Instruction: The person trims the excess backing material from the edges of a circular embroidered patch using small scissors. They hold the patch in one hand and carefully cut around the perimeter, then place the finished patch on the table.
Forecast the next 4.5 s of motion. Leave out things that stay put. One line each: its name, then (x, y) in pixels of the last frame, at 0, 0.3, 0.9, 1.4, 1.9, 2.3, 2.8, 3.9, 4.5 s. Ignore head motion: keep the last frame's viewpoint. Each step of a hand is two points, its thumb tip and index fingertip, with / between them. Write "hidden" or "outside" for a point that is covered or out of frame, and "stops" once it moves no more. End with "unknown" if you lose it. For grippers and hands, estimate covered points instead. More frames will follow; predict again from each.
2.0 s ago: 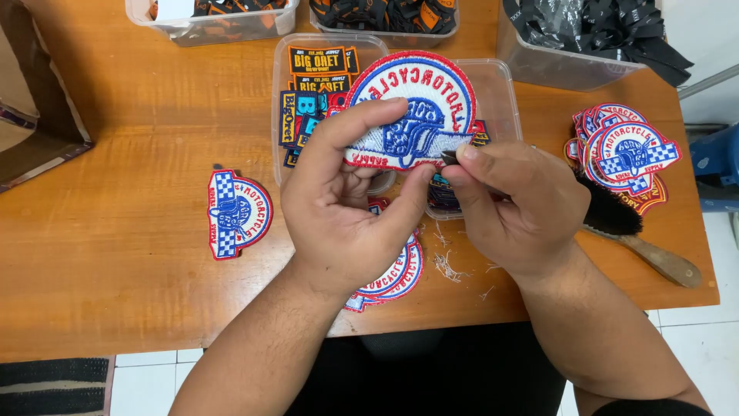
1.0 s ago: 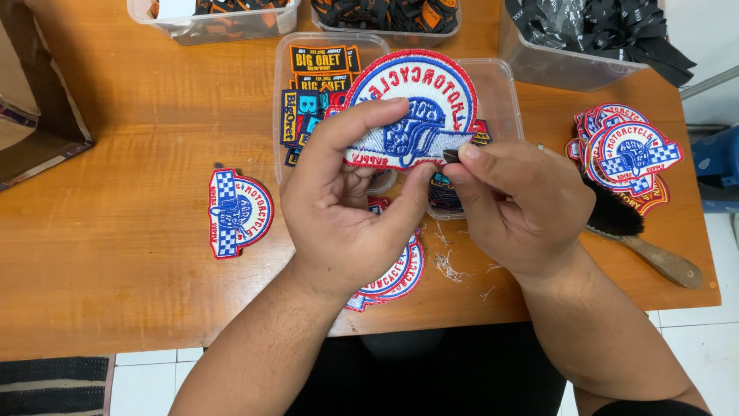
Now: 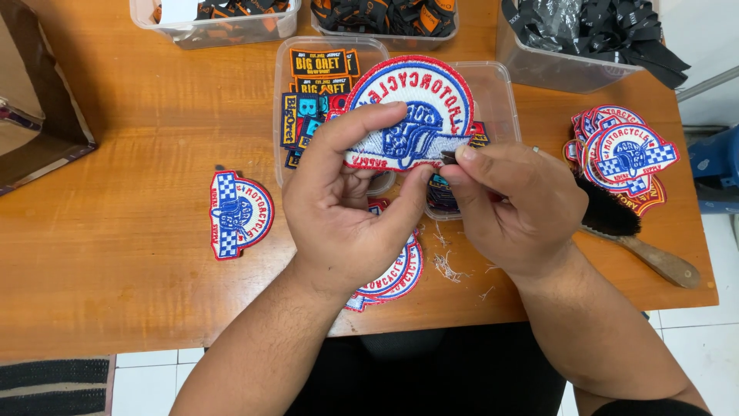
red, white and blue motorcycle patch: (409, 120) (409, 120) (413, 123) (414, 124) (411, 119) (409, 121) (413, 124) (416, 126) (433, 139)
small black thread snips: (453, 158) (452, 158) (454, 164) (454, 164) (492, 176) (485, 176) (469, 171) (478, 179) (502, 191)
left hand: (427, 166)/(397, 114) (429, 166)/(396, 114) (425, 171)/(398, 115) (425, 172)/(398, 117) (426, 168)/(399, 118) (428, 170)/(394, 118) (431, 173)/(397, 122) (433, 172)/(402, 122) (434, 175)/(444, 143)
right hand: (453, 166)/(464, 158) (452, 166)/(465, 158) (454, 170)/(465, 160) (455, 169)/(465, 163) (460, 184)/(496, 157) (457, 184)/(494, 156) (458, 175)/(474, 158) (452, 182)/(481, 158) (456, 159)/(465, 157)

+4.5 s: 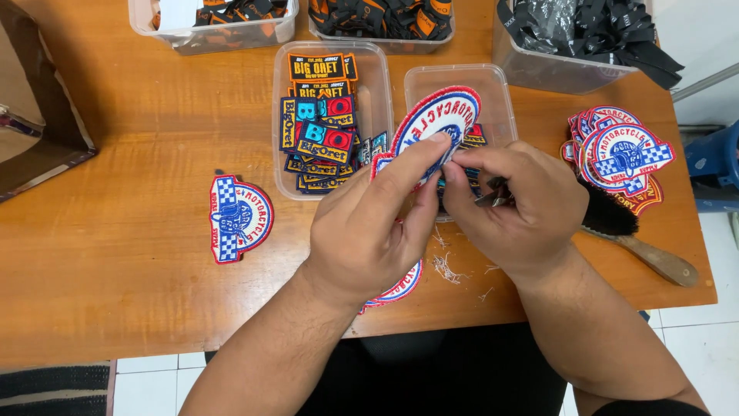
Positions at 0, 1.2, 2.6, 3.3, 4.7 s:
red, white and blue motorcycle patch: (427, 141) (404, 132) (420, 150) stops
small black thread snips: (497, 192) (502, 172) (489, 170) (486, 170) (479, 163)
left hand: (429, 177)/(438, 145) (414, 172)/(404, 138) (434, 180)/(417, 162) (430, 182)/(420, 166) (433, 180)/(420, 156)
right hand: (451, 160)/(460, 158) (480, 177)/(520, 146) (473, 168)/(496, 152) (470, 165)/(488, 152) (472, 165)/(483, 152)

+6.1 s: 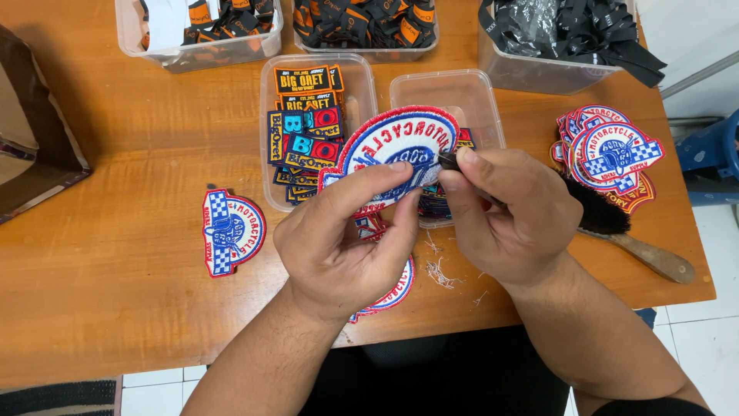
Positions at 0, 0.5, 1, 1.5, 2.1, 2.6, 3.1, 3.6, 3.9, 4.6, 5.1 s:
red, white and blue motorcycle patch: (397, 161) (397, 159) (376, 145) (368, 146) (365, 147) (367, 150) (365, 146) (365, 146) (366, 146) stops
small black thread snips: (462, 171) (465, 170) (463, 169) (438, 175) (435, 173) (431, 170) (432, 172) (436, 175) (438, 173) (440, 175) (444, 177)
left hand: (411, 188)/(395, 171) (412, 189)/(395, 169) (391, 185)/(374, 148) (399, 184)/(380, 152) (398, 182)/(382, 151) (398, 183)/(390, 155) (398, 179)/(378, 149) (399, 179)/(380, 148) stops
right hand: (454, 172)/(465, 159) (454, 170)/(465, 160) (457, 174)/(470, 159) (434, 181)/(443, 169) (434, 176)/(442, 167) (431, 174)/(441, 165) (432, 176)/(441, 168) (433, 179)/(447, 166) (433, 176)/(446, 166) (433, 179)/(447, 166) (437, 180)/(449, 168)

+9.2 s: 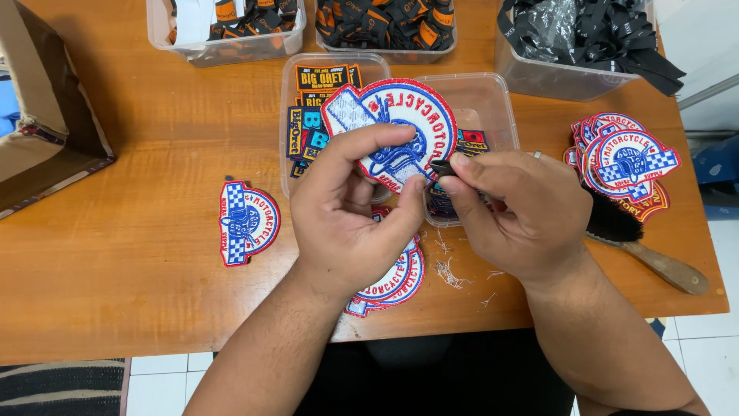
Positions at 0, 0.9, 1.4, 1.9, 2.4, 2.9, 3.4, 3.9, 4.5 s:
red, white and blue motorcycle patch: (393, 138) (392, 138) (392, 137) (393, 138) (394, 139) (394, 138) (392, 137) (419, 146) (432, 155)
small black thread snips: (450, 171) (455, 173) (457, 174) (457, 174) (455, 174) (454, 174) (481, 173) (494, 189) (491, 191)
left hand: (418, 176)/(404, 137) (419, 175)/(404, 128) (418, 175)/(403, 127) (419, 175)/(404, 128) (417, 175)/(406, 128) (418, 179)/(406, 125) (418, 175)/(406, 126) (430, 185)/(439, 140) (438, 193)/(451, 146)
right hand: (450, 177)/(461, 167) (445, 176)/(457, 164) (445, 178)/(459, 164) (446, 179)/(460, 164) (446, 177)/(458, 167) (448, 177)/(461, 169) (456, 173)/(484, 154) (445, 169)/(457, 165) (474, 188)/(471, 184)

